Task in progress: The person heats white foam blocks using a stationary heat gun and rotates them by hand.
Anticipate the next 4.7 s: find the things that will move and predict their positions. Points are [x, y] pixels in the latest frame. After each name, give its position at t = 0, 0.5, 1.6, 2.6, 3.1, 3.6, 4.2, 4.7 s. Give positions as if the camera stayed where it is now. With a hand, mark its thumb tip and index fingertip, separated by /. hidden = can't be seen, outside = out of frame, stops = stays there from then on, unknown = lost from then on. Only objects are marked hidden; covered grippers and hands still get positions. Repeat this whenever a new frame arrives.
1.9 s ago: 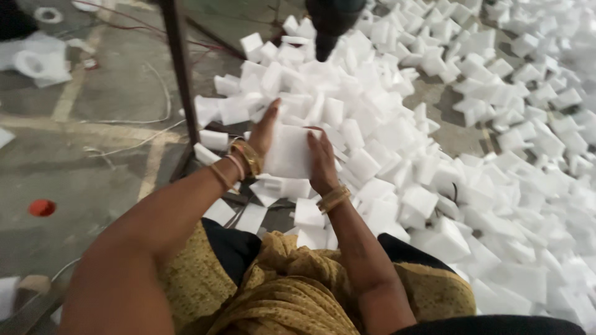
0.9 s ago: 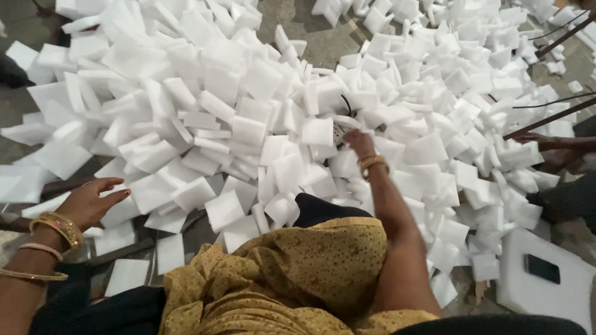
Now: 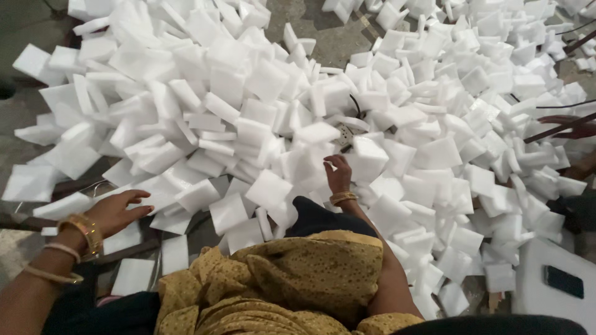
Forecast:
angled white foam block: [369, 157] [369, 157] [369, 157] [369, 157] [360, 153] [350, 147] hidden hidden
left hand: [152, 210]/[147, 197] [157, 214]/[154, 197] [146, 224]/[143, 206] [150, 224]/[149, 207] [149, 224]/[148, 208] [149, 224]/[148, 207] [161, 223]/[162, 206] [157, 227]/[157, 210]
right hand: [324, 164]/[326, 159] [344, 147]/[350, 123] [309, 161]/[312, 145] [325, 165]/[328, 146] [370, 156]/[372, 159] [360, 154]/[359, 153] [309, 158]/[314, 151] [317, 154]/[314, 137]

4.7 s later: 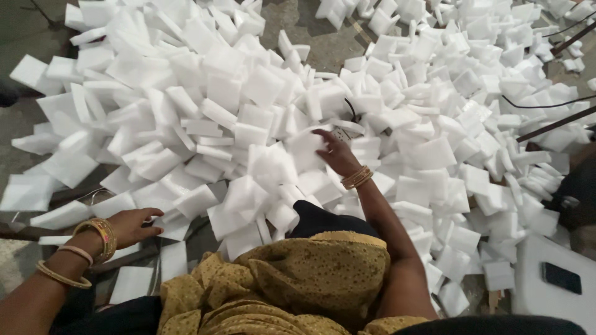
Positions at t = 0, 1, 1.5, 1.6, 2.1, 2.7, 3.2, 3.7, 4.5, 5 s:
white foam square: hidden hidden [293, 147] [280, 168] [304, 169] hidden hidden hidden hidden hidden
left hand: [160, 230]/[160, 213] [156, 234]/[152, 218] [156, 232]/[153, 215] [156, 230]/[154, 214] [153, 224]/[152, 207] [149, 221]/[148, 206] [150, 218]/[150, 203] [152, 215]/[150, 201] [150, 220]/[148, 205] [158, 217]/[156, 203]
right hand: [317, 154]/[314, 137] [312, 122]/[321, 102] [310, 156]/[314, 142] [298, 176]/[299, 158] [317, 177]/[317, 168] [310, 185]/[313, 174] [312, 191]/[320, 182] [389, 194]/[397, 194] [382, 192]/[387, 192] [376, 188]/[387, 183]

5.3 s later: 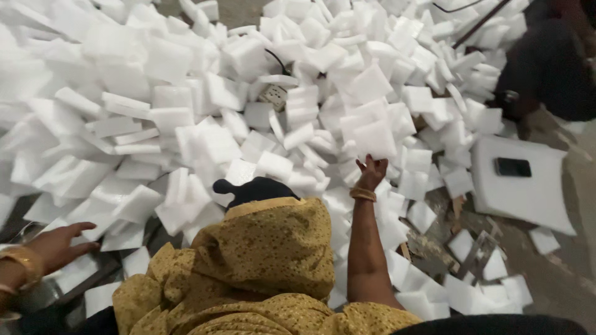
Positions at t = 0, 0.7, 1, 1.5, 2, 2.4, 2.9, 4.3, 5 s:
white foam corner piece: hidden hidden hidden hidden hidden hidden hidden [168, 104] outside
left hand: [97, 248]/[90, 232] [131, 234]/[125, 216] [130, 237]/[121, 217] [112, 259]/[102, 242] [99, 266]/[87, 251] [93, 268]/[81, 253] [88, 278]/[76, 263] [74, 277]/[78, 250] outside
right hand: [370, 157]/[377, 151] [413, 242]/[422, 243] [395, 225]/[406, 224] [351, 159]/[350, 160] [347, 223]/[348, 222] [303, 236]/[299, 227] [292, 152]/[297, 141] [189, 114]/[192, 112] outside/[29, 250]

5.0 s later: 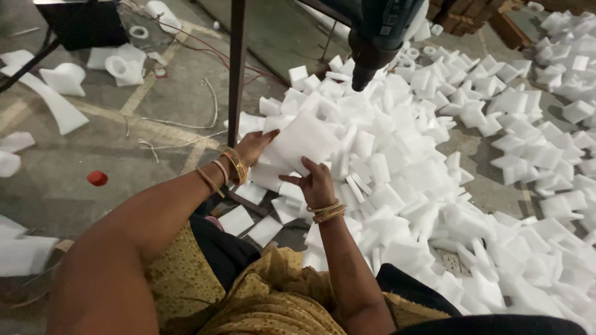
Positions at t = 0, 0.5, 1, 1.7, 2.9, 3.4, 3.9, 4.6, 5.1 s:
white foam corner piece: [300, 144] [288, 154] [301, 161] [298, 164] [295, 168] [305, 145] [313, 97] [305, 144] [287, 158]
left hand: [277, 131]/[278, 140] [282, 135]/[283, 138] [298, 145]/[290, 130] [296, 146]/[293, 123] [293, 147]/[293, 128] [301, 124]/[301, 103] [303, 73]/[295, 50] [300, 130]/[299, 108] [284, 136]/[282, 116]
right hand: [306, 160]/[308, 178] [308, 166]/[319, 154] [326, 165]/[319, 156] [324, 162]/[319, 148] [321, 167]/[319, 151] [362, 144]/[330, 123] [335, 94]/[356, 77] [339, 155]/[329, 130] [320, 163]/[312, 135]

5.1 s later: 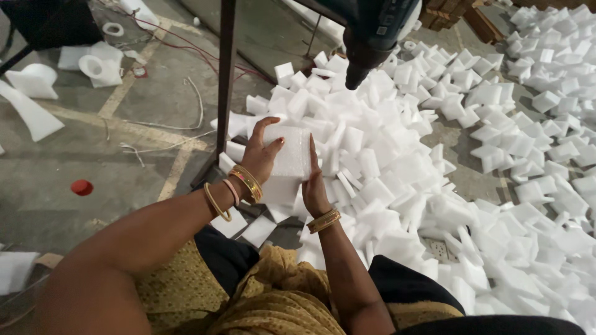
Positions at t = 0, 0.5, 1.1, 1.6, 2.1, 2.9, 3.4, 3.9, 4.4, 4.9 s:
white foam corner piece: [286, 163] [286, 135] [295, 147] [326, 123] [314, 137] [301, 175] [306, 179] [303, 184] [301, 179] [307, 177]
left hand: [282, 139]/[279, 119] [255, 110]/[256, 106] [282, 119]/[279, 107] [308, 88]/[307, 80] [298, 112]/[300, 110] [289, 134]/[290, 119] [295, 140]/[306, 124] [287, 130]/[293, 125] [299, 133]/[316, 150] [306, 168]/[313, 143]
right hand: [322, 167]/[309, 137] [288, 177]/[298, 159] [307, 152]/[308, 139] [345, 123]/[348, 115] [325, 134]/[332, 128] [316, 152]/[310, 153] [320, 157]/[316, 157] [320, 165]/[319, 163] [298, 218]/[299, 205] [324, 179]/[331, 165]

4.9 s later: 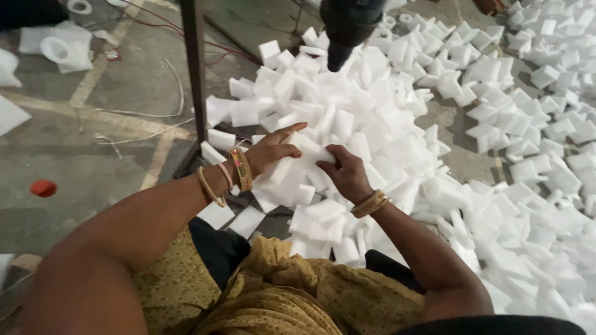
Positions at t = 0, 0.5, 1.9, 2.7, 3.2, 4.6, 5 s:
white foam corner piece: [300, 163] [395, 132] hidden hidden hidden hidden hidden
angled white foam block: hidden hidden [425, 188] [467, 195] [491, 292] [306, 151] [250, 127]
flat white foam square: hidden hidden hidden hidden hidden [316, 191] [273, 172]
left hand: [298, 154]/[305, 126] [283, 176]/[280, 158] [270, 186]/[274, 169] [267, 187]/[272, 172] [260, 184]/[265, 169] [286, 140]/[283, 145] [247, 113]/[246, 108]
right hand: [318, 165]/[325, 150] [417, 162]/[420, 142] [430, 195]/[440, 189] [476, 207]/[491, 200] [503, 309]/[504, 309] [335, 190]/[329, 168] [297, 172]/[295, 152]

